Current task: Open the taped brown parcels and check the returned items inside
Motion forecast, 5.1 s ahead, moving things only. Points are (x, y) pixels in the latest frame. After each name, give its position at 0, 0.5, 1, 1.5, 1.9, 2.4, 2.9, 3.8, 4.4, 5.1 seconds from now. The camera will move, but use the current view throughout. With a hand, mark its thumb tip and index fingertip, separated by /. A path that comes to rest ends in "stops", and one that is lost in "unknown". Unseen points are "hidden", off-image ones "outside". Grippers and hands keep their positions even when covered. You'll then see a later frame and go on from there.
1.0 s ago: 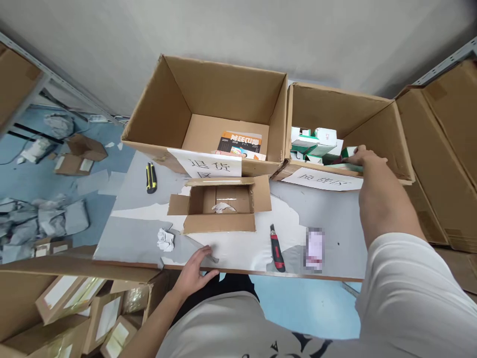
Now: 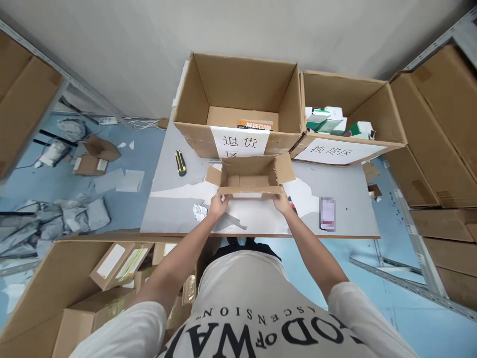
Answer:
opened brown cardboard box: (250, 178) (254, 200) (253, 199) (253, 206) (255, 210) stops
red and black utility knife: (293, 207) (293, 207) (293, 207) (293, 207) (293, 207) (293, 209) (272, 203) (256, 211) (299, 221) (298, 205)
left hand: (228, 196)/(228, 194) (233, 203)/(229, 208) (228, 227)/(226, 214) (227, 216)/(223, 209) (235, 212)/(228, 210) (237, 215)/(233, 214) (243, 231)/(243, 217) (243, 231)/(244, 218) (242, 231)/(244, 217) (241, 235)/(242, 218)

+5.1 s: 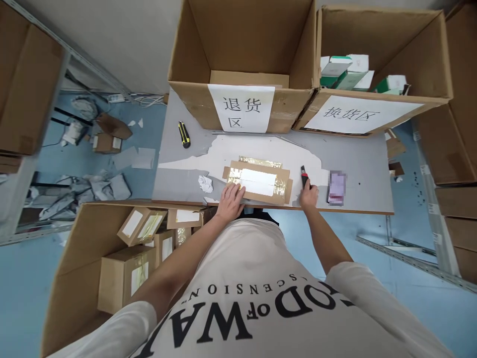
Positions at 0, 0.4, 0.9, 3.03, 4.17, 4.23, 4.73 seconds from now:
left hand: (243, 204)/(244, 188) (229, 202)/(223, 186) (213, 188)/(207, 178) (288, 250)/(304, 230) (304, 221)/(306, 207) (302, 216)/(302, 201) (213, 203)/(198, 191)
right hand: (304, 190)/(308, 181) (303, 191)/(309, 180) (291, 200)/(297, 187) (314, 280)/(321, 275) (307, 233)/(313, 225) (306, 226)/(314, 216) (259, 173)/(263, 158)

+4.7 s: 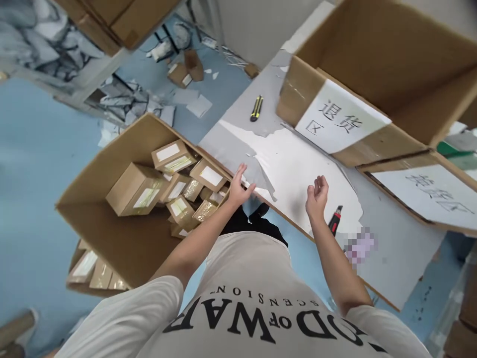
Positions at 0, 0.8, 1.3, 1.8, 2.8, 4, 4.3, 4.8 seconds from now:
small taped brown parcel with white labels: (180, 210) (180, 210) (179, 210) (170, 210) (156, 205) (300, 194) (310, 196) (309, 196)
left hand: (256, 185)/(248, 166) (157, 215)/(152, 210) (164, 217)/(171, 216) (158, 219)/(162, 214) (134, 218)/(139, 205) (288, 187)/(289, 176) (302, 188)/(302, 178) (303, 190)/(303, 179)
right hand: (310, 188)/(321, 176) (189, 183)/(193, 170) (180, 197)/(189, 195) (172, 203)/(178, 201) unknown

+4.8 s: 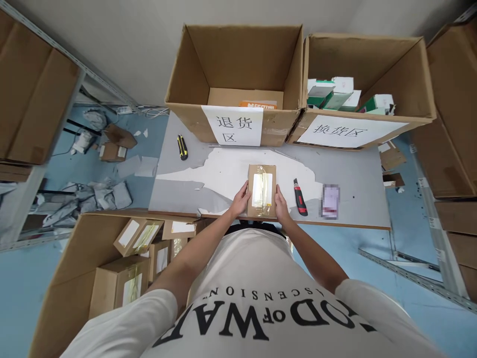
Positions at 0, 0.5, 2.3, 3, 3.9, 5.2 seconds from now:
left hand: (250, 191)/(248, 181) (251, 173)/(254, 165) (237, 201)/(235, 194) (235, 194)/(235, 197) (234, 211)/(235, 202) (229, 189)/(231, 195)
right hand: (277, 193)/(277, 185) (271, 222)/(276, 211) (270, 203)/(273, 191) (275, 194)/(272, 199) (274, 216)/(275, 199) (276, 191)/(272, 196)

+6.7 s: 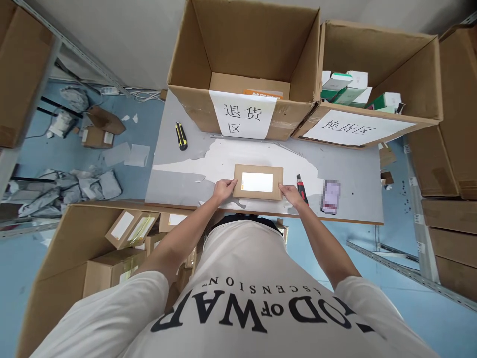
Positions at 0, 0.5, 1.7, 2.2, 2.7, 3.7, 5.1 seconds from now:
red and black utility knife: (301, 189) (301, 189) (301, 189) (301, 187) (290, 186) (259, 183) (300, 200)
left hand: (235, 181)/(235, 187) (237, 202)/(237, 185) (238, 182)/(231, 174) (257, 208)/(260, 194) (259, 208)/(260, 193) (258, 208)/(260, 193) (256, 200)/(253, 170)
right hand: (278, 185)/(279, 195) (275, 205)/(275, 190) (277, 190)/(284, 196) (292, 191)/(298, 184) unknown

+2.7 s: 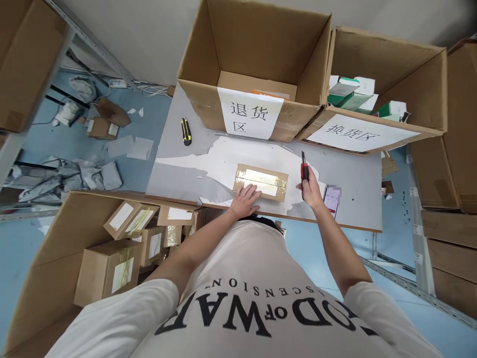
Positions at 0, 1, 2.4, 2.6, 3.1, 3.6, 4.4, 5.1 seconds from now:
red and black utility knife: (291, 187) (261, 181) (300, 201) (301, 199) (302, 202) (298, 213) (292, 207) (289, 160)
left hand: (258, 207)/(261, 193) (257, 207)/(261, 192) (257, 199)/(255, 169) (257, 198)/(255, 169) (259, 198)/(256, 169) (259, 198)/(257, 168) (242, 165)/(242, 162) (247, 196)/(245, 194)

